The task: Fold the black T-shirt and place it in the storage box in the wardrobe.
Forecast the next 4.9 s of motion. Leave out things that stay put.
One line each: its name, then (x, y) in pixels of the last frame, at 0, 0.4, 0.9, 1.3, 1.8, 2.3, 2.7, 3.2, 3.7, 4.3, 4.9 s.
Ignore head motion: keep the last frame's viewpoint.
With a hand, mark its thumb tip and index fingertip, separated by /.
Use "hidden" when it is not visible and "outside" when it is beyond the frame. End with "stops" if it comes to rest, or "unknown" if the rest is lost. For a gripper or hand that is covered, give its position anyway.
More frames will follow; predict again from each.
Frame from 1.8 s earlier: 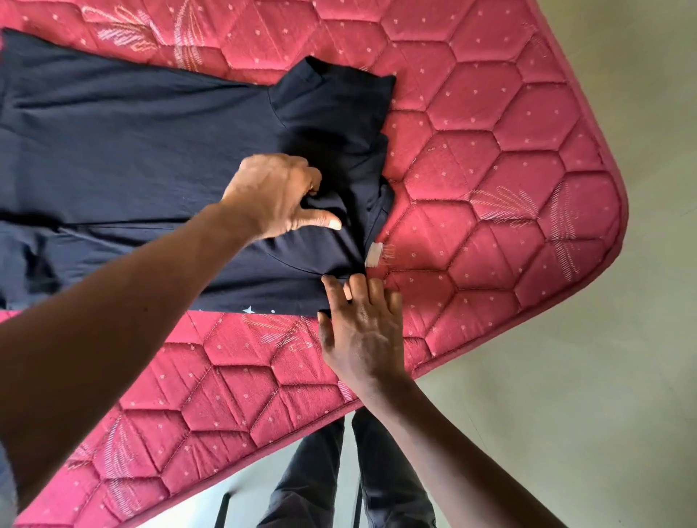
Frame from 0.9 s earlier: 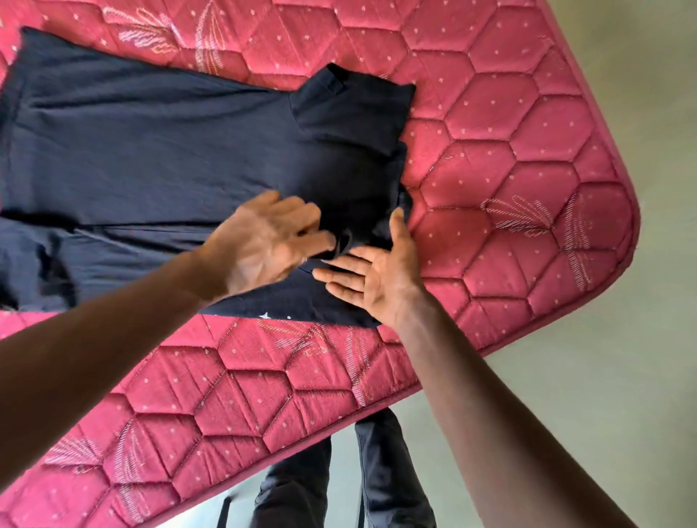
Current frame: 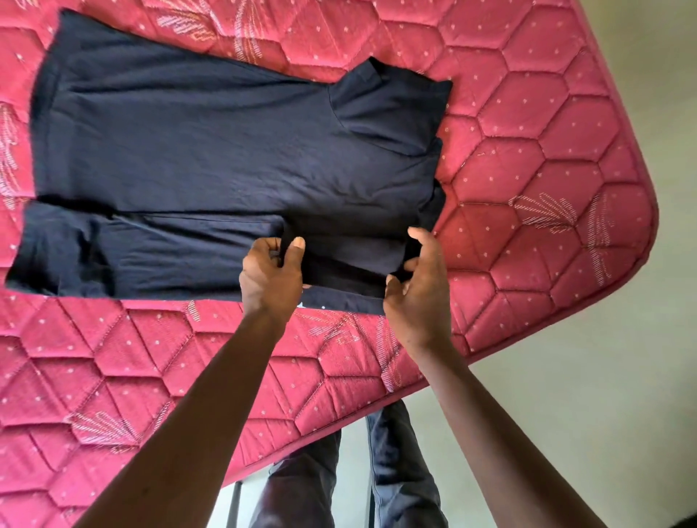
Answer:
black T-shirt with white lettering: (234, 180) (237, 178) (233, 177) (240, 160) (284, 178) (289, 166) (221, 175) (209, 201) (235, 209) (215, 205) (231, 220)
left hand: (303, 228)/(287, 247) (287, 235)/(260, 223) (343, 191)/(319, 155) (333, 93)/(316, 67) (331, 39)/(322, 50) (325, 24)/(328, 32) (302, 215)/(309, 207) (333, 239)/(306, 226) (423, 228)/(399, 218) (313, 163)/(309, 181) (146, 67)/(104, 80)
right hand: (396, 280)/(411, 230) (347, 289)/(348, 242) (406, 99)/(432, 83) (426, 44)/(434, 45) (420, 41)/(422, 34) (430, 16)/(429, 17) (374, 241)/(377, 233) (449, 164)/(421, 214) (433, 180)/(434, 193) (387, 161)/(386, 156) (232, 182)/(236, 144)

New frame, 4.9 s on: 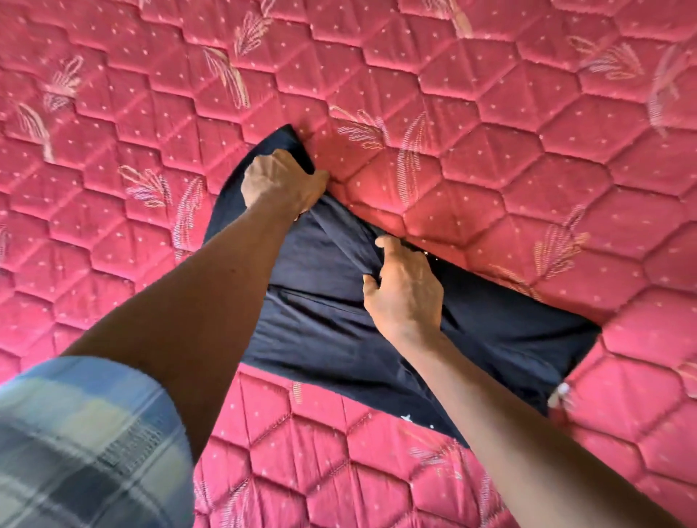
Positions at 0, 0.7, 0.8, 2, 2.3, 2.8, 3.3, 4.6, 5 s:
left hand: (321, 168)/(280, 170) (223, 179)/(218, 189) (230, 189)/(228, 198) (220, 173)/(199, 175) (330, 286)/(321, 261) (419, 361)/(396, 352) (412, 356)/(387, 372) (430, 370)/(386, 322) (443, 376)/(413, 326)
right hand: (367, 277)/(380, 243) (385, 296)/(373, 262) (396, 301)/(377, 266) (342, 320)/(340, 261) (401, 270)/(398, 249) (482, 438)/(482, 414) (488, 434)/(490, 425) (496, 391)/(507, 343) (461, 394)/(480, 344)

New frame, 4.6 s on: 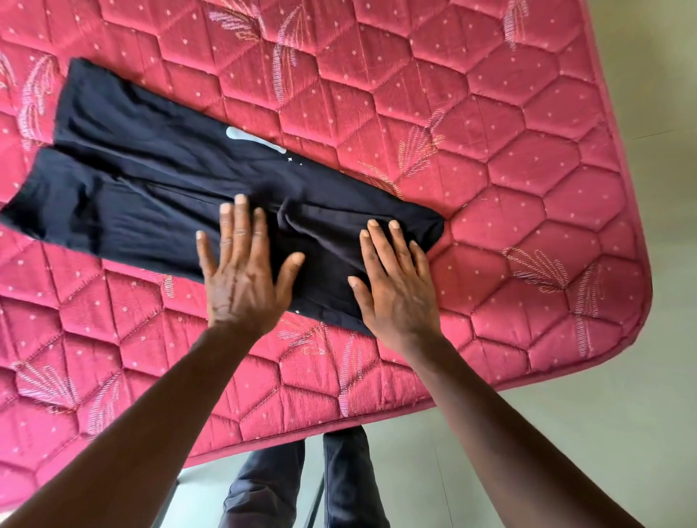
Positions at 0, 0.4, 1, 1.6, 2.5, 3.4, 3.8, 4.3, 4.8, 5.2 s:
black T-shirt with white lettering: (229, 196) (227, 197) (236, 198) (236, 220) (249, 221) (256, 221) (268, 221) (248, 213) (246, 219) (240, 228)
left hand: (294, 256)/(256, 214) (301, 256)/(282, 218) (76, 138)/(46, 152) (155, 168)/(138, 136) (126, 207)/(118, 215) (163, 97)/(159, 116) (163, 121)/(145, 125) (123, 191)/(118, 210) (128, 192)/(122, 208) (127, 193)/(123, 213)
right hand: (356, 276)/(370, 235) (324, 279)/(347, 237) (220, 234)/(218, 183) (223, 156)/(223, 162) (182, 96)/(209, 95) (233, 113)/(250, 136) (171, 189)/(189, 192) (169, 281)/(173, 281) (168, 292)/(178, 280) (205, 234)/(229, 221)

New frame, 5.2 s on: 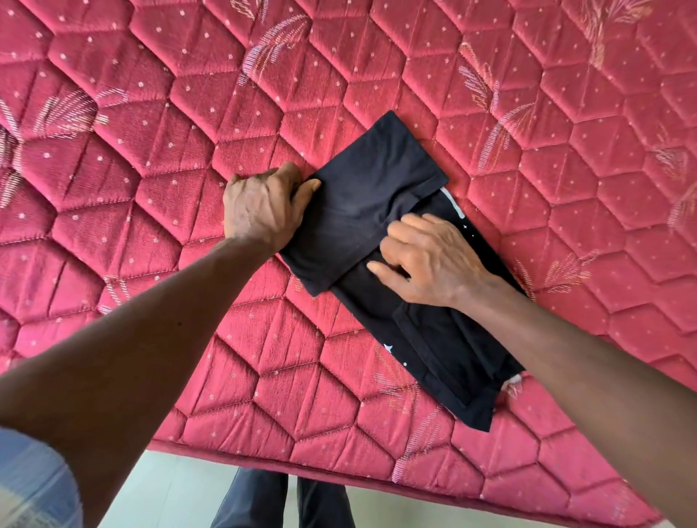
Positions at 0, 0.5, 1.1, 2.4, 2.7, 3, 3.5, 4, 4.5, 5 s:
black T-shirt with white lettering: (403, 267) (398, 267) (434, 270) (451, 309) (445, 322) (456, 343) hidden hidden hidden hidden
left hand: (315, 179)/(291, 189) (315, 179)/(290, 190) (443, 306)/(467, 255) (478, 384)/(475, 333) (435, 327)/(377, 290) (425, 335)/(423, 319) unknown
right hand: (372, 257)/(398, 256) (404, 225)/(412, 205) (536, 204)/(444, 209) (520, 319)/(528, 313) (482, 279)/(509, 257) (532, 321)/(521, 309) unknown

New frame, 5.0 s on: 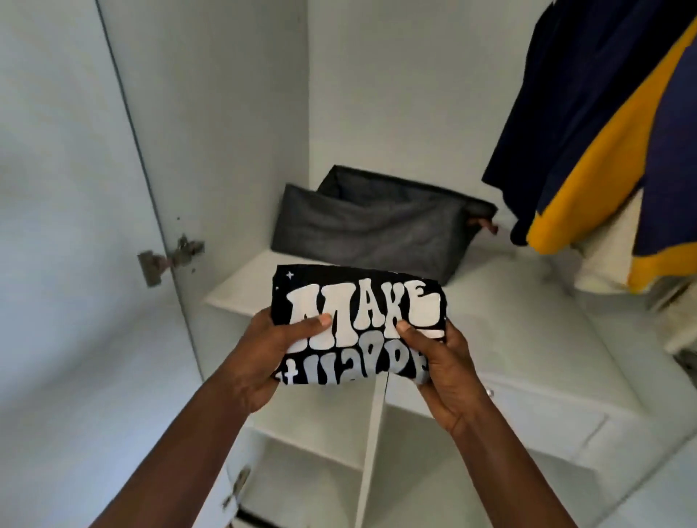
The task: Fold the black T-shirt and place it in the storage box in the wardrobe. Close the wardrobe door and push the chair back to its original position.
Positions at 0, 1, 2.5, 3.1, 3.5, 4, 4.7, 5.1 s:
black T-shirt with white lettering: (357, 324) (405, 171) (371, 196) hidden hidden hidden hidden hidden
left hand: (328, 323)/(326, 304) (397, 149)/(400, 152) (326, 196)/(323, 186) (335, 163)/(332, 149) (399, 290)/(398, 249) outside unknown
right hand: (398, 330)/(400, 305) (448, 241)/(432, 209) (370, 207)/(381, 212) (385, 197)/(384, 176) (420, 302)/(433, 265) unknown

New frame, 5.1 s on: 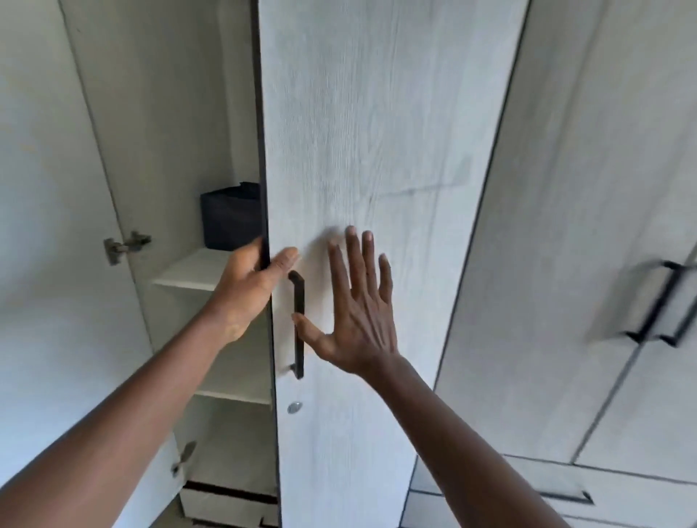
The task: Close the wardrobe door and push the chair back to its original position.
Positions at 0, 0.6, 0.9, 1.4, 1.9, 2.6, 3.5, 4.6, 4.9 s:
right-hinged grey wardrobe door: (370, 240) (369, 219) (367, 211) (323, 243) stops
left-hinged grey wardrobe door: (60, 272) (60, 272) (60, 272) (60, 272) outside (195, 234) (223, 235) hidden hidden
left hand: (298, 249)/(298, 237) (288, 210)/(295, 210) (287, 209)/(294, 212) (111, 279)/(78, 248) outside (168, 257)/(147, 214) (271, 227)/(264, 196) outside outside
right hand: (298, 310)/(341, 243) (290, 259)/(311, 215) (291, 256)/(313, 214) (159, 297)/(180, 251) outside (169, 282)/(204, 253) (277, 254)/(306, 235) outside outside

